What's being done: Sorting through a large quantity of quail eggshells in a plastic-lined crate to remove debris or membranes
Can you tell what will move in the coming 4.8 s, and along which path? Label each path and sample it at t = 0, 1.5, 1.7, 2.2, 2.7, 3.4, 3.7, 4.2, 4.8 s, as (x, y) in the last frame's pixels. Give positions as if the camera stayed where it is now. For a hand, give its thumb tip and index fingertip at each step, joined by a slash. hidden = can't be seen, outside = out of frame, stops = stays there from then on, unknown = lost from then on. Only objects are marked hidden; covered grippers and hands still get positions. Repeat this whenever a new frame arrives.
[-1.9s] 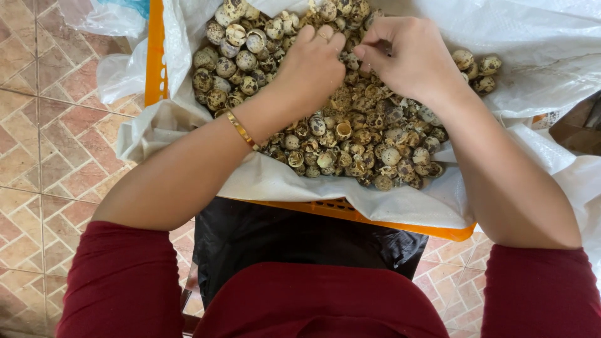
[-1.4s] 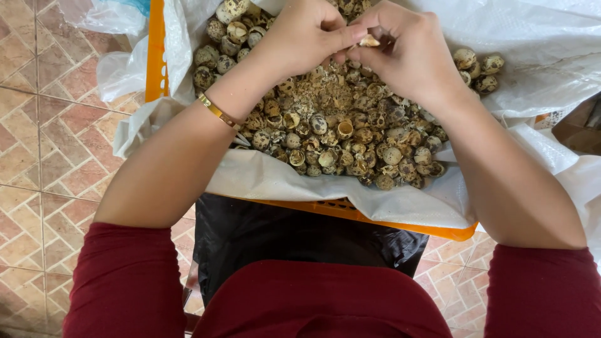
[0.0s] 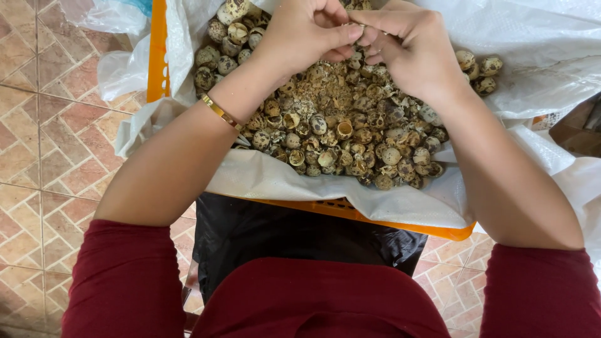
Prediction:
speckled quail eggshell piece: (361, 29) hidden (379, 60) (383, 57) (366, 40) (363, 46) (363, 47) (373, 25) hidden
left hand: (362, 33)/(355, 31) (386, 55)/(354, 78) (386, 51)/(354, 77) (379, 33)/(363, 80) (365, 9)/(372, 67) outside/(371, 54) outside/(369, 53) outside/(373, 64) outside/(374, 60)
right hand: (370, 34)/(344, 14) (351, 77)/(350, 70) (346, 81)/(344, 73) (357, 54)/(352, 68) (346, 42)/(356, 51) (341, 51)/(354, 49) (344, 46)/(354, 52) (367, 27)/(355, 39) (373, 30)/(370, 55)

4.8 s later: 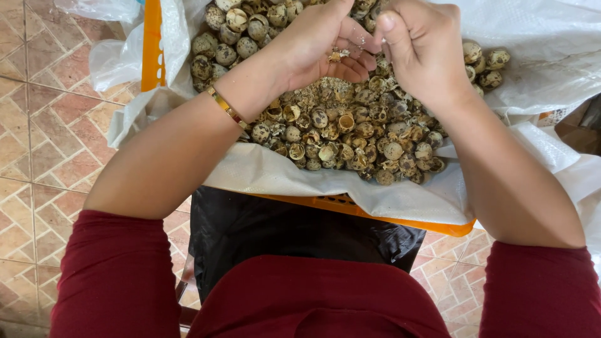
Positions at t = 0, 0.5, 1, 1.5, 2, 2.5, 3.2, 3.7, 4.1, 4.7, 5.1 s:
left hand: outside/(380, 51) outside/(380, 35) (372, 16)/(363, 44) (369, 13)/(367, 44) (362, 35)/(374, 39) (375, 26)/(368, 49) (354, 16)/(368, 27) (365, 5)/(353, 52) (369, 42)/(370, 44) (370, 11)/(360, 33) (371, 16)/(368, 23)
right hand: (382, 18)/(376, 46) (341, 49)/(357, 55) (369, 23)/(396, 49) (377, 4)/(382, 38) (377, 1)/(389, 39) outside/(385, 38) outside/(386, 42) (376, 3)/(383, 35) (377, 2)/(385, 36) (377, 5)/(382, 30) (377, 5)/(375, 25)

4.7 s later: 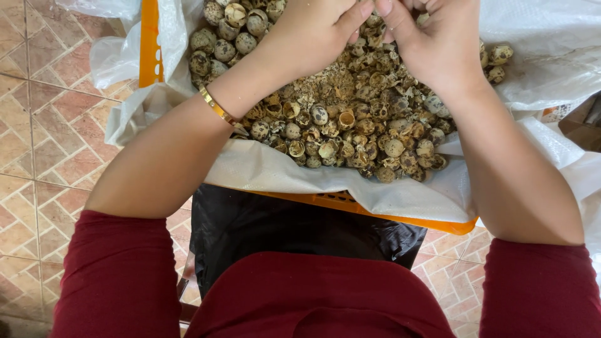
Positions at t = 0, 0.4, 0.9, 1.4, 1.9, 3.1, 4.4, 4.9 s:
left hand: (370, 2)/(360, 25) (372, 7)/(369, 15) (365, 7)/(363, 22) (385, 10)/(357, 50) (332, 5)/(344, 16) (359, 12)/(360, 14) outside/(346, 20) (361, 2)/(355, 9)
right hand: outside/(383, 21) outside/(376, 16) (365, 20)/(362, 26) (353, 33)/(363, 38) (381, 12)/(378, 45) (382, 18)/(371, 53) (390, 13)/(381, 42) (387, 20)/(409, 48)

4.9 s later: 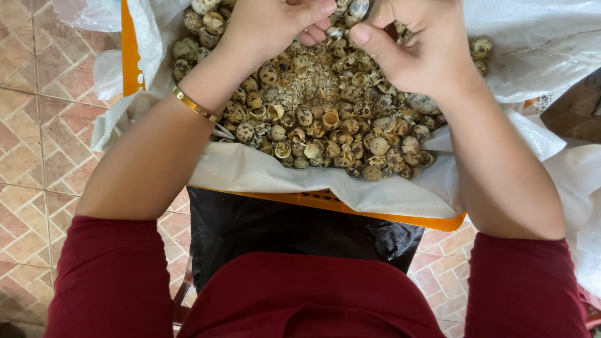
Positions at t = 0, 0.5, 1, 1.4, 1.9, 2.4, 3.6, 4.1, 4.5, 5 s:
left hand: (332, 5)/(329, 12) (331, 6)/outside outside/(296, 21) outside/(310, 23) (328, 23)/(316, 35) (312, 42)/(309, 56) (339, 41)/(316, 63) (334, 46)/(327, 63) (339, 36)/(331, 54) (342, 47)/(333, 53)
right hand: (353, 21)/(377, 47) (385, 3)/(382, 46) outside/(387, 29) (357, 23)/(375, 47) (368, 22)/(350, 18) (364, 18)/(396, 40) (334, 62)/(351, 50) (341, 57)/(352, 58) (338, 46)/(353, 55) (340, 50)/(356, 61)

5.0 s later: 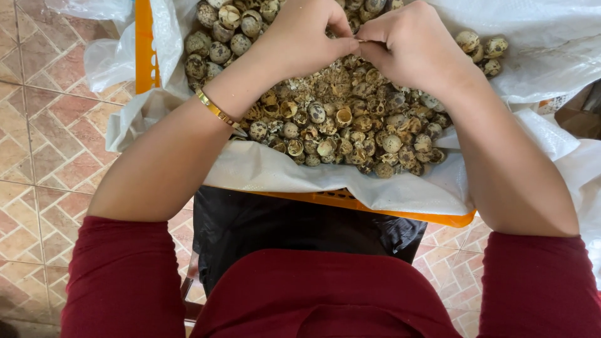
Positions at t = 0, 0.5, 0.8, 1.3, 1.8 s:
left hand: (360, 43)/(350, 50) (351, 35)/(342, 48) (356, 37)/(349, 48) (349, 39)/(346, 45) (363, 35)/(333, 60)
right hand: (357, 46)/(373, 57) (353, 49)/(376, 53) (354, 48)/(369, 54) (358, 48)/(374, 60) (351, 51)/(357, 57)

